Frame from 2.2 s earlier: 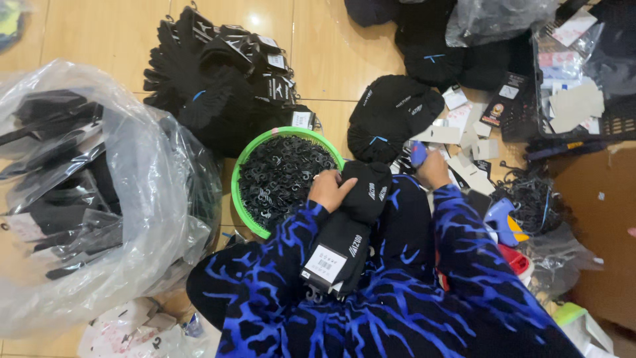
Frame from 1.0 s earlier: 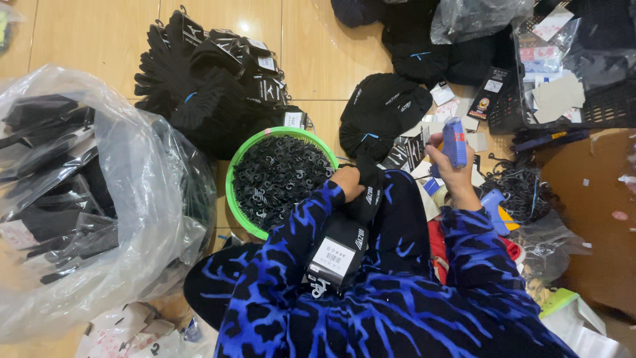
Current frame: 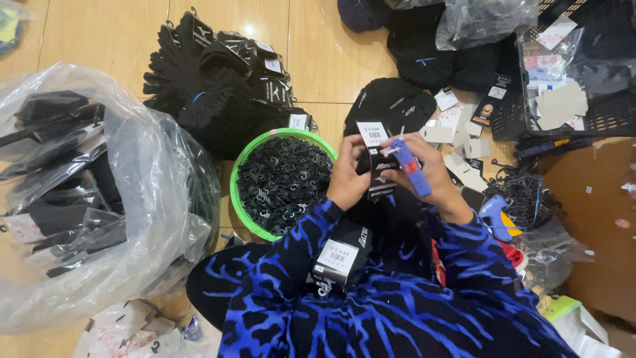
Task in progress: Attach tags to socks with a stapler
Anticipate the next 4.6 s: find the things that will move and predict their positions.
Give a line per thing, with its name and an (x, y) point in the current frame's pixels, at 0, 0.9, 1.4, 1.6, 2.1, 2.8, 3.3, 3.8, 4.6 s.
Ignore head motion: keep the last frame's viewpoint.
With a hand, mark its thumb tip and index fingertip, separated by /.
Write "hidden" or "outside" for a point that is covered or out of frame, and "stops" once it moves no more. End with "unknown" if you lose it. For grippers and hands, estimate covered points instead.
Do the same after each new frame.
blue tagging gun: (409, 166) (398, 189) (396, 188) (396, 193) (421, 192) (401, 155) (425, 145) (448, 144) (449, 176)
black card tag with barcode: (378, 157) (366, 159) (374, 163) (369, 165) (376, 177) (350, 236) stops
black card tag with barcode: hidden hidden hidden hidden hidden hidden hidden (424, 143) (401, 178)
left hand: (385, 168)/(367, 135) (357, 169)/(357, 167) (362, 184)/(362, 169) (374, 182)/(378, 167) (357, 180)/(363, 156) (358, 185)/(346, 176) (360, 176)/(356, 169) (394, 187)/(398, 152) (375, 178)/(366, 169)
right hand: (379, 173)/(385, 153) (380, 192)/(392, 192) (377, 187)/(388, 197) (375, 199)/(387, 198) (399, 201)/(402, 211) (384, 169)/(392, 159) (417, 150)/(425, 147) (438, 148)/(442, 145) (413, 167)/(418, 160)

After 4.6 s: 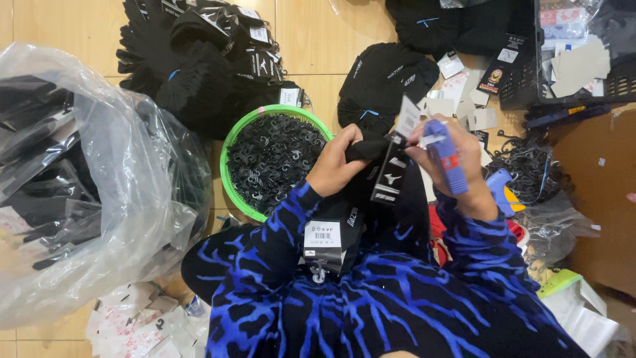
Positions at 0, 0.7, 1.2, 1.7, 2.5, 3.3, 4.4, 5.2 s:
blue tagging gun: (445, 157) (406, 152) (425, 151) (425, 153) (384, 166) (413, 167) (413, 135) (442, 143)
bundle of black socks: (340, 213) (343, 216) (346, 217) (348, 217) (351, 221) (350, 216) (359, 208) (354, 209)
black card tag with barcode: (394, 159) (369, 159) (373, 170) (369, 162) (358, 141) (352, 152) (347, 220) (347, 220)
left hand: (368, 158)/(358, 149) (363, 162)/(365, 151) (360, 167)/(358, 165) (363, 161)/(357, 155) (351, 157)/(352, 145) (340, 153)/(341, 133) (385, 194)/(393, 150) (370, 183)/(365, 170)
right hand: (406, 147)/(412, 140) (375, 161)/(379, 144) (387, 148)/(390, 142) (391, 150)/(396, 144) (366, 167)/(377, 174) (390, 170)/(394, 184) (403, 148)/(403, 141) (426, 158)/(429, 147)

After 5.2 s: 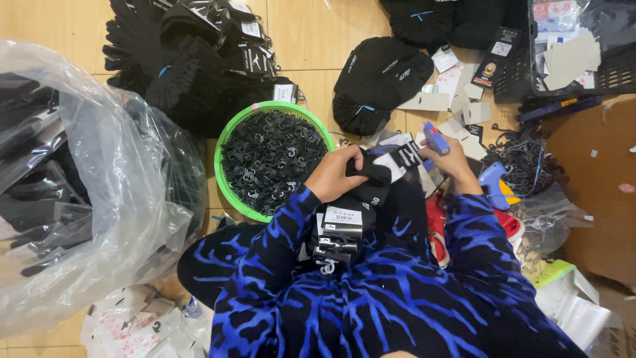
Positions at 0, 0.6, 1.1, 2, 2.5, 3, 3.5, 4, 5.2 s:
blue tagging gun: (435, 138) (448, 105) (444, 147) (403, 175) (428, 154) (410, 146) (422, 146) (392, 167) (391, 167)
black card tag with barcode: (403, 157) (406, 161) (408, 165) (394, 155) (384, 148) (375, 150) (378, 159) (355, 135) (363, 137)
left hand: (365, 180)/(360, 167) (365, 186)/(360, 165) (366, 165)/(356, 160) (361, 171)/(358, 157) (374, 157)/(363, 117) (364, 154)/(352, 129) (369, 162)/(367, 152) (342, 139)/(340, 137) (356, 154)/(369, 138)
right hand: (420, 154)/(423, 143) (428, 107)/(437, 103) (417, 153)/(411, 153) (394, 176)/(398, 168) (390, 149)/(397, 139) (385, 152)/(393, 133) (388, 148)/(394, 142) (373, 170)/(381, 165) (377, 158)/(374, 183)

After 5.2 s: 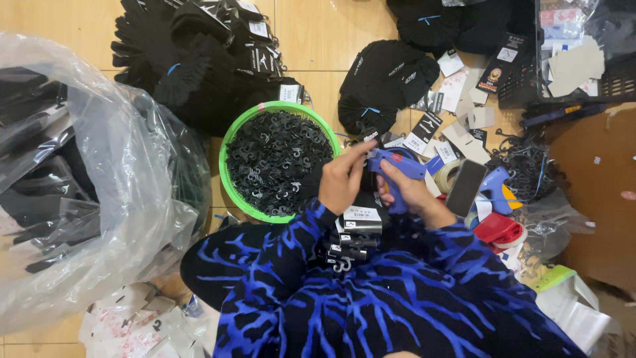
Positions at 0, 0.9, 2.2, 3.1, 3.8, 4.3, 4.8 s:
blue tagging gun: (397, 171) (452, 154) (428, 159) stops
bundle of black socks: (358, 213) (330, 171) (318, 159) (327, 147) stops
black card tag with barcode: (370, 140) (345, 161) (335, 171) (341, 191) stops
left hand: (363, 157)/(377, 142) (306, 162)/(307, 139) (291, 164)/(280, 136) (332, 230)/(339, 226) (335, 222)/(335, 222) (345, 234)/(345, 236) (338, 227)/(339, 223)
right hand: (383, 161)/(378, 185) (437, 158)/(440, 154) (377, 209)/(373, 207) (347, 234)/(346, 228) (343, 230)/(346, 224) (343, 229)/(347, 223) (346, 227)/(351, 220)

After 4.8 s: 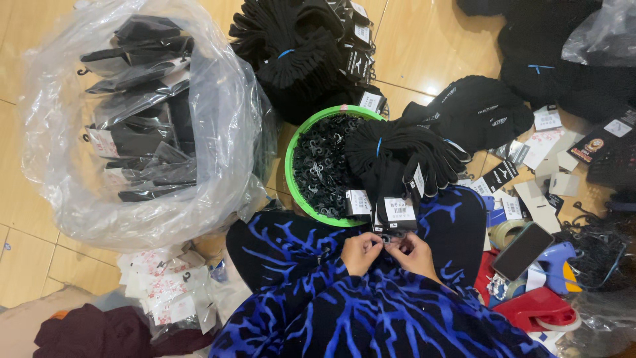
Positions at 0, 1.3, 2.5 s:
left hand: (378, 245)/(381, 242) (386, 261)/(384, 254) (330, 242)/(332, 245)
right hand: (386, 248)/(393, 243) (399, 233)/(401, 229) (518, 248)/(507, 237)

